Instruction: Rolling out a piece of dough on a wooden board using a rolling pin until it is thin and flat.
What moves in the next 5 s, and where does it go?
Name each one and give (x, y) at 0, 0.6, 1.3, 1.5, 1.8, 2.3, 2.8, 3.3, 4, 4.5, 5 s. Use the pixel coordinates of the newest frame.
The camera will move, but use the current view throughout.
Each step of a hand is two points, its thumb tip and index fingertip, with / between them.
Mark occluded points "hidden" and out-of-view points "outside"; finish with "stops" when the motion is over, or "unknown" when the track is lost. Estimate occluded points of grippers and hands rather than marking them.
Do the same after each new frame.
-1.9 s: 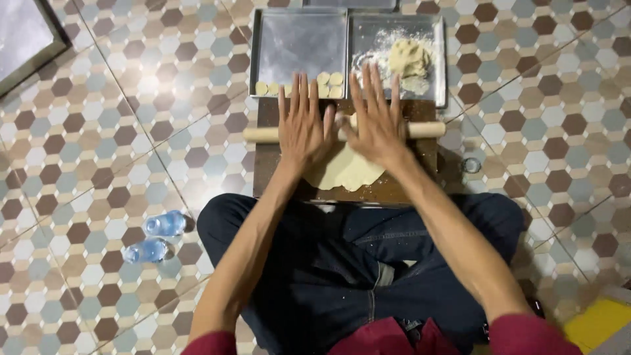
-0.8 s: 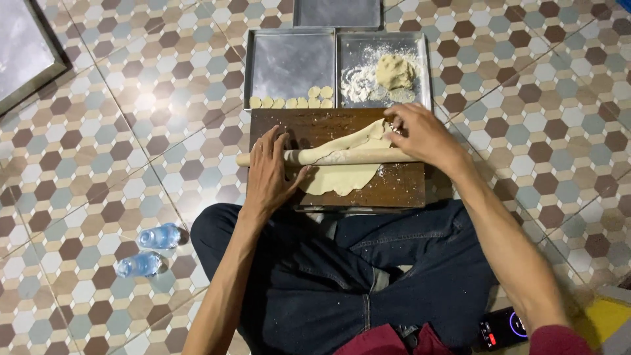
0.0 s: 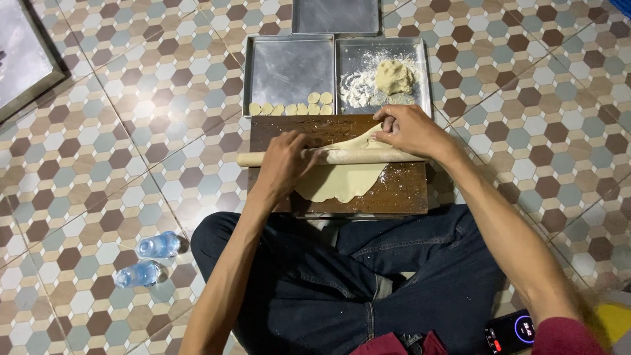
wooden rolling pin: (336, 157) (338, 157) (334, 156) (334, 154) (337, 151) (335, 141) (333, 120) (333, 72) (342, 145) (342, 150) (333, 196)
left hand: (321, 152)/(316, 145) (329, 139)/(327, 144) (312, 141)/(304, 144) (312, 141)/(299, 145) (292, 133)/(286, 139) (285, 148)/(279, 135) (292, 119)/(276, 116) (342, 159)/(344, 131) (322, 108)/(317, 115) (343, 115)/(325, 96) (327, 199)/(317, 166)
right hand: (373, 136)/(378, 121) (377, 116)/(379, 104) (352, 132)/(351, 120) (351, 130)/(351, 124) (358, 156)/(359, 143) (358, 141)/(357, 135) (349, 113)/(356, 109) (371, 90)/(378, 86) (353, 151)/(365, 139) (386, 111)/(400, 96) (361, 209)/(381, 172)

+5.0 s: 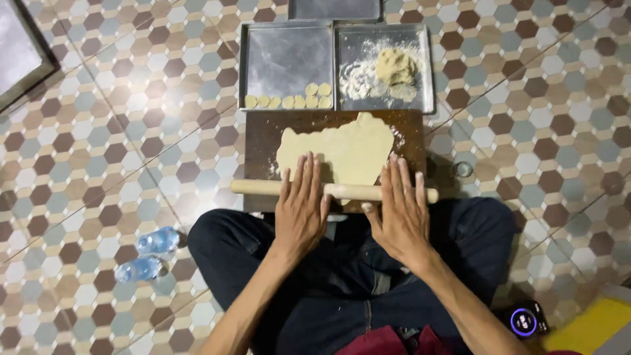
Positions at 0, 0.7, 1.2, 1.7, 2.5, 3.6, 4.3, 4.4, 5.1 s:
wooden rolling pin: (334, 190) (337, 156) (334, 164) (334, 191) (335, 186) (340, 201) (336, 162) (334, 154) (335, 180)
left hand: (328, 193)/(318, 160) (338, 118)/(322, 85) (337, 128)/(316, 97) (336, 180)/(321, 146) (338, 170)/(325, 136) (348, 203)/(338, 167) (351, 136)/(326, 100) (347, 120)/(324, 89) (350, 168)/(330, 134)
right hand: (364, 204)/(384, 165) (373, 112)/(399, 76) (373, 121)/(398, 88) (366, 175)/(390, 138) (370, 162)/(394, 126) (376, 192)/(393, 154) (365, 111)/(385, 73) (366, 90)/(387, 54) (361, 156)/(379, 116)

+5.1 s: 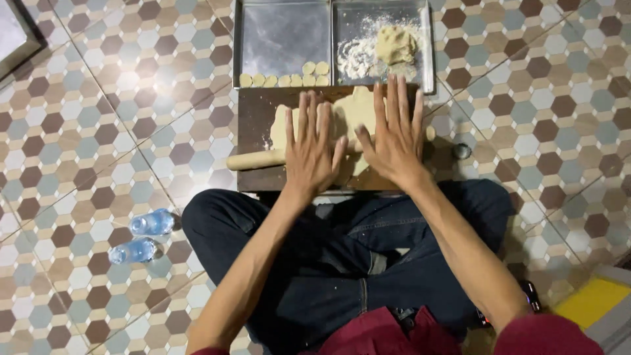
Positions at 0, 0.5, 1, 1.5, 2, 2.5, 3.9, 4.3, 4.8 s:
wooden rolling pin: (331, 149) (331, 155) (320, 98) (330, 152) (330, 154) (312, 93) (332, 112) (330, 151) (332, 150)
left hand: (346, 136)/(326, 103) (352, 160)/(337, 126) (324, 43)/(317, 21) (348, 144)/(330, 114) (342, 176)/(328, 140) (316, 59)/(303, 33) (324, 55)/(306, 24) (322, 151)/(303, 115) (322, 161)/(304, 127)
right hand: (357, 125)/(375, 83) (355, 136)/(371, 96) (325, 23)/outside (344, 126)/(359, 86) (347, 145)/(363, 106) (313, 22)/outside (346, 87)/(362, 49) (337, 168)/(352, 129) (340, 162)/(351, 124)

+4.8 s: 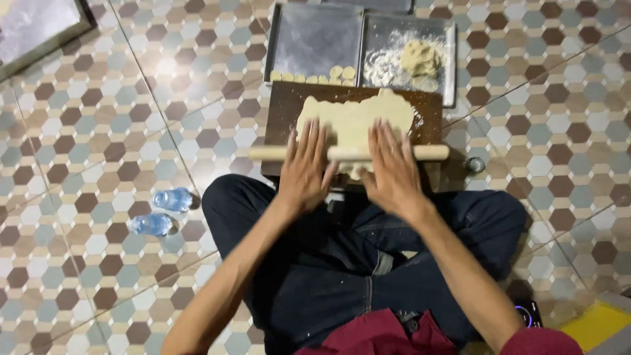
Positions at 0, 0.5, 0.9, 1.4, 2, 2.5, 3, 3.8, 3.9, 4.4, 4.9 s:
wooden rolling pin: (349, 153) (344, 117) (345, 170) (348, 155) (343, 144) (346, 177) (347, 112) (346, 174) (349, 168) (350, 103) (352, 121)
left hand: (339, 162)/(324, 126) (339, 80)/(318, 46) (333, 189)/(321, 148) (337, 162)/(324, 124) (339, 131)/(324, 93) (336, 202)/(323, 165) (342, 63)/(334, 31) (339, 197)/(314, 158) (341, 187)/(316, 147) (345, 51)/(327, 14) (340, 78)/(313, 51)
right hand: (356, 166)/(371, 129) (358, 89)/(378, 53) (344, 204)/(364, 157) (352, 175)/(370, 133) (350, 140)/(373, 103) (349, 214)/(370, 173) (363, 67)/(387, 23) (344, 216)/(362, 171) (347, 204)/(366, 161) (353, 58)/(370, 17) (367, 84)/(400, 53)

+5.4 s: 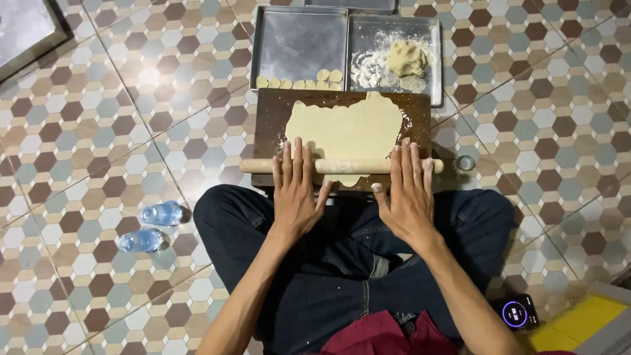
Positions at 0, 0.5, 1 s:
wooden rolling pin: (342, 166) (343, 102) (342, 134)
left hand: (331, 182)/(308, 145) (329, 51)/(315, 46) (335, 114)/(317, 93)
right hand: (373, 184)/(394, 147) (376, 41)/(403, 12) (367, 121)/(378, 88)

